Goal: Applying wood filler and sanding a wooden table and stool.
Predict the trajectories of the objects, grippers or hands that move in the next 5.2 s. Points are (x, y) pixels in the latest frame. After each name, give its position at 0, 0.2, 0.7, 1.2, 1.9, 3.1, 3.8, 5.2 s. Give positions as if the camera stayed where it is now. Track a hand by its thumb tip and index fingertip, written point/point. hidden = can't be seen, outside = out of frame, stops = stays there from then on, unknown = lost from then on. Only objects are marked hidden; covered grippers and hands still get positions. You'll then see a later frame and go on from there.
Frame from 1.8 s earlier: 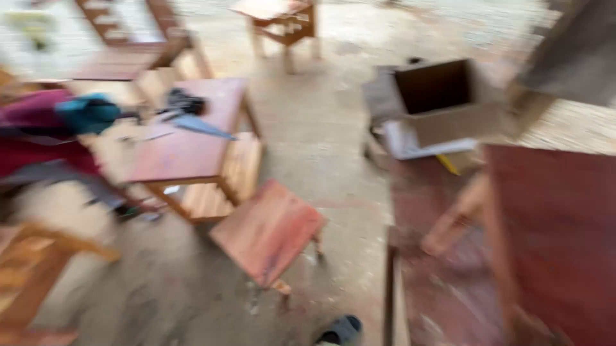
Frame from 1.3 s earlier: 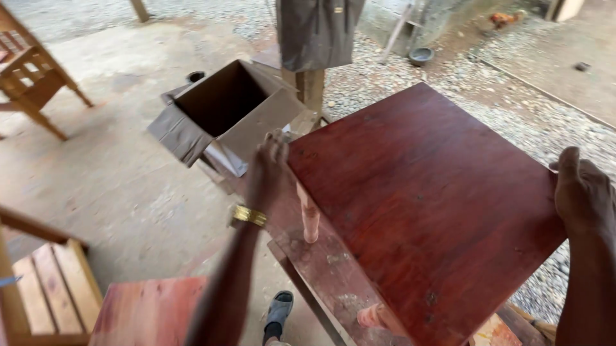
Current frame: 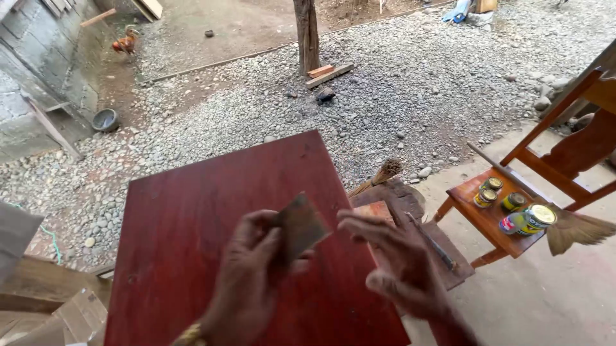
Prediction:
folded sandpaper piece: (302, 227) (382, 220) (366, 218) (342, 182) (335, 206) hidden outside outside
left hand: (272, 225)/(278, 214) (372, 223)/(376, 222) (314, 197)/(301, 169) (311, 204)/(304, 174) (316, 205)/(308, 176) (305, 345)/(297, 297) outside outside
right hand: (361, 267)/(353, 221) (381, 273)/(390, 225) (390, 238)/(384, 218) (354, 190)/(343, 176) (353, 251)/(344, 237) (385, 315)/(379, 321) outside outside

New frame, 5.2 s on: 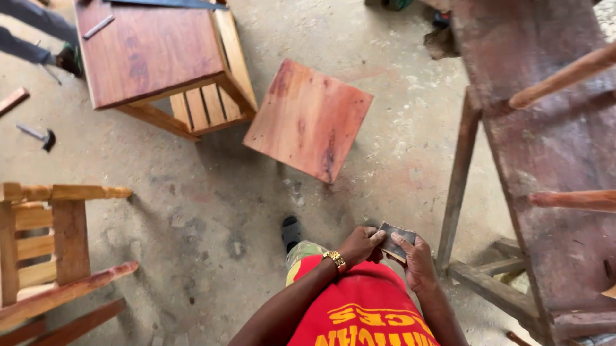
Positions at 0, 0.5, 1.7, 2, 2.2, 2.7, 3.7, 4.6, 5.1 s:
folded sandpaper piece: (397, 240) (342, 240) (348, 293) (328, 264) (308, 221) (285, 192) hidden (322, 196) (308, 197)
left hand: (383, 231)/(383, 246) (334, 241)/(332, 243) (342, 285)/(336, 281) (324, 265)/(321, 264) (305, 221)/(304, 221) (290, 196)/(283, 192) (300, 183)/(288, 177) (323, 195)/(322, 188) (313, 199)/(317, 192)
right hand: (396, 236)/(395, 234) (367, 235)/(363, 243) (393, 265)/(393, 262) (376, 204)/(373, 189) (335, 139)/(330, 120) (316, 130)/(311, 113) (326, 140)/(324, 122) (321, 138)/(317, 117) (322, 136)/(321, 114)

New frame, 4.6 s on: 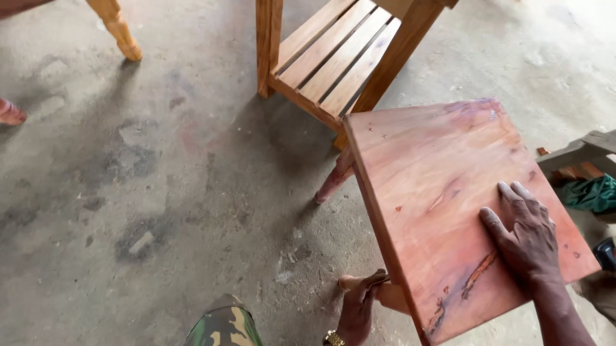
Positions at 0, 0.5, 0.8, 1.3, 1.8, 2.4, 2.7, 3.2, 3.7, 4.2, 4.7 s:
folded sandpaper piece: (373, 282) (342, 261) (350, 267) (361, 276) (357, 303) outside (492, 300) (523, 253) (549, 270) (517, 274) (549, 253)
left hand: (375, 281)/(385, 271) (349, 271)/(360, 268) unknown
right hand: (487, 210)/(508, 180) (486, 210)/(510, 182) (489, 198)/(517, 173) (481, 201)/(506, 178) (507, 198)/(535, 176) outside/(418, 344) (481, 311)/(495, 298) (515, 256)/(519, 247) (536, 276)/(551, 266) (524, 283)/(536, 265) (537, 274)/(541, 249)

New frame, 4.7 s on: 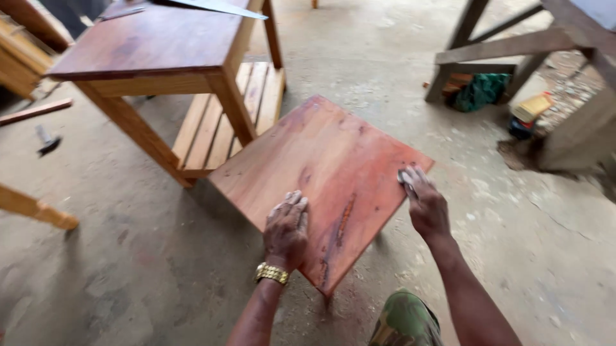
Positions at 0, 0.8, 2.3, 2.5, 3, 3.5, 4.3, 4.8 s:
folded sandpaper piece: (405, 178) (415, 162) (365, 152) (381, 139) (340, 171) (353, 155) (327, 165) (314, 164)
left hand: (307, 212)/(305, 200) (301, 209)/(301, 197) (301, 205)/(302, 195) (300, 207)/(303, 197) (298, 208)/(301, 199) (296, 209)/(299, 200) (273, 214)/(240, 205) (270, 214)/(238, 211)
right hand: (410, 198)/(399, 179) (416, 174)/(412, 163) (376, 164)/(365, 158) (386, 157)/(378, 156) (356, 179)/(344, 175) (366, 157)/(358, 148) (328, 199)/(310, 188) (319, 191)/(308, 181)

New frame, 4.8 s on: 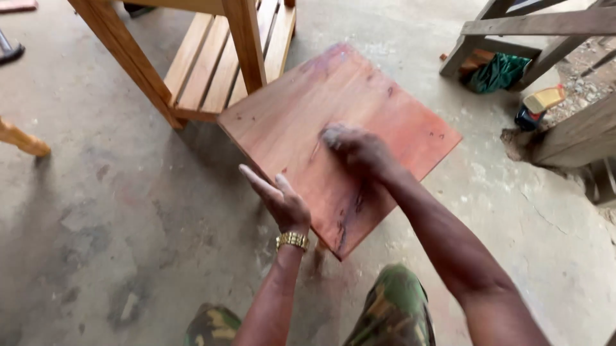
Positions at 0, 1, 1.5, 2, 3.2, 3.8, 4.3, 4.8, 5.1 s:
folded sandpaper piece: (330, 136) (304, 187) (300, 201) (289, 194) (292, 185) (369, 107) (365, 116) (366, 102) (335, 108)
light reddish square wooden stool: (340, 144) (340, 144) (340, 144) (340, 144) (333, 156) (324, 171) (321, 168) (324, 172) (327, 172)
left hand: (278, 182)/(244, 172) (263, 331)/(250, 318) (259, 342)/(247, 330) (237, 321)/(231, 306) (276, 197)/(287, 178) (362, 110)/(368, 102) (359, 117)/(370, 103) (351, 112)/(366, 97) (327, 104)/(341, 95)
right hand: (331, 165)/(320, 153) (312, 185)/(305, 180) (311, 200)/(298, 185) (288, 210)/(277, 196) (423, 115)/(441, 110) (425, 128)/(447, 125) (425, 127)/(442, 127) (421, 129)/(435, 131) (425, 129)/(437, 133)

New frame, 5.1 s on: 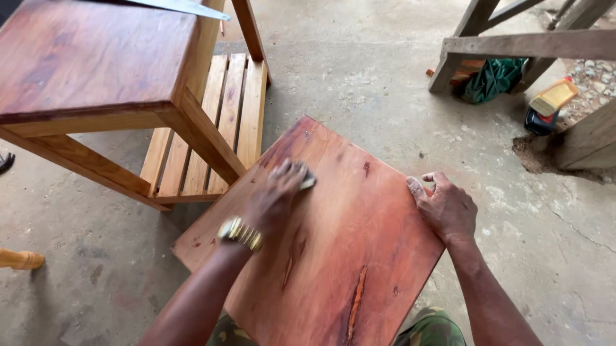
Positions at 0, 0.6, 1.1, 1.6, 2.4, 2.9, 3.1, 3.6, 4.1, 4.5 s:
folded sandpaper piece: (304, 178) (313, 138) (291, 154) (298, 171) (228, 194) (243, 192) (262, 171) (247, 201) (250, 203) (243, 191)
light reddish square wooden stool: (312, 247) (312, 250) (308, 243) (312, 243) (326, 237) (328, 236) (328, 238) (327, 237) (329, 239) (334, 232)
left hand: (294, 178)/(308, 161) (296, 148)/(308, 130) (280, 152)/(292, 142) (285, 170)/(299, 151) (215, 209)/(226, 185) (233, 211)/(251, 190) (249, 195)/(264, 179) (233, 218)/(255, 202) (243, 207)/(264, 193) (235, 203)/(259, 187)
right hand: (411, 181)/(427, 179) (409, 184)/(422, 183) (408, 182)/(420, 183) (406, 183)/(419, 185) (405, 181)/(417, 186) (405, 181)/(417, 185) stops

